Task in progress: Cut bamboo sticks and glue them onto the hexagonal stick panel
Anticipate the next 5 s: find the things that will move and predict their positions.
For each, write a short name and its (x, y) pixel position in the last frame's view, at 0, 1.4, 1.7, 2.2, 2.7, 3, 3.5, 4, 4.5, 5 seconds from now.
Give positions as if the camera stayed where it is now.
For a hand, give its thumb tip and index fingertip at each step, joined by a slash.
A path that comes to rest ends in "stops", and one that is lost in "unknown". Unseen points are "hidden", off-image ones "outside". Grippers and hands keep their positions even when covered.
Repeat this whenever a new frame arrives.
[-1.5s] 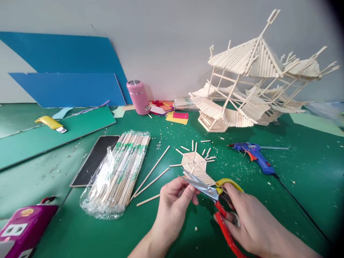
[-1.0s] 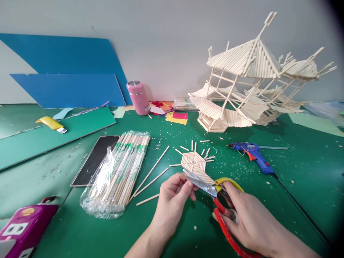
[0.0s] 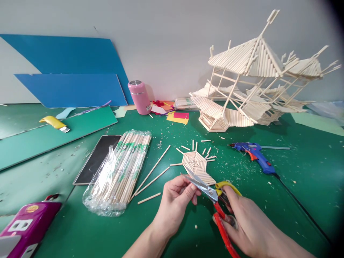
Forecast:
left hand: (200, 185)/(201, 189) (199, 184)/(201, 187) (196, 183)/(198, 192) (195, 183)/(197, 194) (193, 183)/(194, 192) (197, 183)/(198, 190) (196, 183)/(201, 189) (195, 183)/(200, 187) (196, 181)/(198, 188) (196, 181)/(197, 186)
right hand: (216, 214)/(217, 199) (214, 220)/(217, 195) (210, 222)/(213, 198) (212, 228)/(210, 204) (223, 231)/(215, 208) (216, 219)/(213, 195) (215, 219)/(216, 191) (213, 214)/(215, 192) (212, 212)/(213, 196) (212, 211)/(213, 199)

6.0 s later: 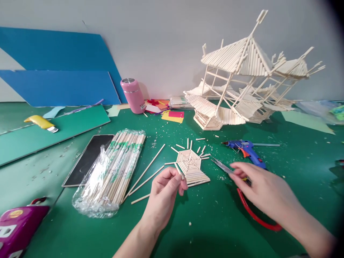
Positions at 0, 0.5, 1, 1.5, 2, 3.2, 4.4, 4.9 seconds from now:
red and yellow handled scissors: (242, 183) (247, 196) stops
short bamboo stick piece: (179, 171) (175, 168) (177, 170) (186, 173) (185, 171) hidden (189, 185) (184, 184)
left hand: (181, 175)/(181, 182) (179, 171)/(179, 178) (180, 171)/(179, 179) (191, 179)/(189, 187) (189, 176)/(188, 186) (176, 173)/(175, 183) (191, 189)/(194, 188) (186, 185)/(188, 191)
right hand: (233, 174)/(231, 168) (193, 161)/(188, 161) (195, 159)/(195, 163) (203, 162)/(201, 163) (197, 159)/(196, 163) (215, 167)/(212, 170) (198, 187)/(197, 188) (200, 194)/(200, 196)

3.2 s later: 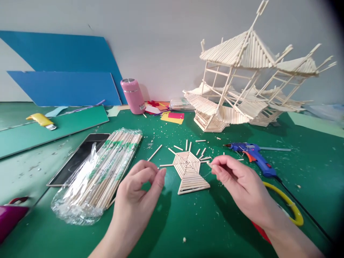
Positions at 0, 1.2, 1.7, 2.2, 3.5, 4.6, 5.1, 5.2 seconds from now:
red and yellow handled scissors: (269, 203) (269, 203) (269, 203) hidden (208, 206) (202, 202) (202, 199) (202, 199)
short bamboo stick piece: hidden (184, 189) (176, 187) (172, 184) (169, 186) (166, 183) stops
left hand: (168, 174)/(167, 186) (185, 194)/(189, 194) (179, 188)/(180, 196) (172, 184)/(177, 189) (175, 188)/(180, 195) (170, 184)/(176, 190) (167, 184)/(174, 189) (167, 183)/(174, 189)
right hand: (214, 168)/(211, 172) (194, 192)/(192, 194) (195, 200)/(195, 204) unknown

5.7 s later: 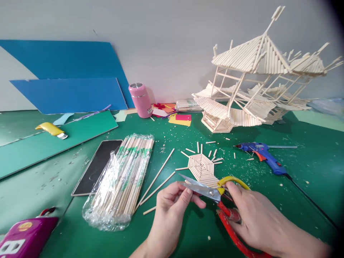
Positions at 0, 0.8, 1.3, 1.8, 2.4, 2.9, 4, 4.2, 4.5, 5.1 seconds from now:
red and yellow handled scissors: (224, 201) (222, 198) (225, 195) (228, 199) (233, 184) (229, 195) (224, 208) (234, 204) (227, 194) (228, 199)
short bamboo stick piece: (189, 186) (187, 184) (193, 186) (190, 186) (192, 185) (195, 187) (184, 179) (189, 181) (197, 188) (204, 198)
left hand: (192, 188)/(198, 197) (192, 185)/(197, 192) (196, 188)/(202, 196) (194, 187)/(197, 193) (193, 185)/(194, 192) (197, 187)/(196, 194) (187, 183)/(188, 184) (192, 185)/(193, 190) (201, 192)/(202, 200) (200, 194)/(199, 208)
right hand: (227, 212)/(225, 199) (220, 207)/(224, 198) (226, 204)/(230, 198) (225, 210)/(231, 197) (228, 189)/(233, 185) (217, 208)/(221, 201) (216, 223)/(218, 203) (213, 212)/(217, 202) (201, 196)/(205, 192) (207, 204)/(213, 194)

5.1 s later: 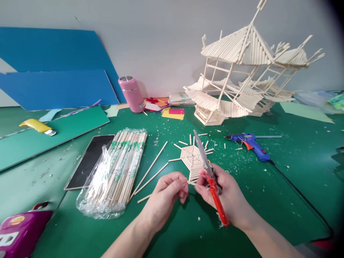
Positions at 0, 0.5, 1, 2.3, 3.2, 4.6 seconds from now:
red and yellow handled scissors: (212, 181) (216, 166) (208, 183) (207, 186) (208, 188) (239, 179)
short bamboo stick piece: (192, 183) (197, 182) (173, 165) (172, 164) (173, 171) hidden
left hand: (189, 180)/(187, 192) (196, 184)/(201, 198) (175, 170)/(181, 179) (178, 172)/(179, 177) (181, 172)/(186, 180) (186, 174)/(186, 181)
right hand: (195, 189)/(201, 180) (201, 175)/(201, 167) (202, 193)/(204, 177) (203, 197)/(205, 178) (203, 199)/(206, 182) (227, 188)/(233, 180)

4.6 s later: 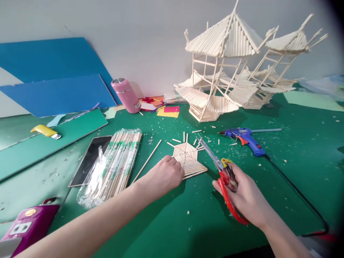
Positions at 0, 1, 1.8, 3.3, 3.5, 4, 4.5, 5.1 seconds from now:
red and yellow handled scissors: (225, 176) (216, 170) (201, 178) (202, 182) (203, 183) stops
short bamboo stick piece: hidden (195, 184) (161, 162) (166, 171) (167, 172) (168, 172) stops
left hand: (176, 171)/(177, 178) (193, 185)/(193, 191) (164, 165)/(166, 169) (174, 172)/(176, 177) (174, 174)/(176, 178) (173, 174)/(175, 178) (176, 176)/(177, 179) (175, 176)/(177, 181)
right hand: (213, 184)/(220, 176) (198, 176)/(199, 172) (197, 189)/(200, 172) (199, 192)/(202, 178) (199, 191)/(204, 178) (199, 190)/(205, 181) (199, 191)/(205, 181) (203, 190)/(206, 182)

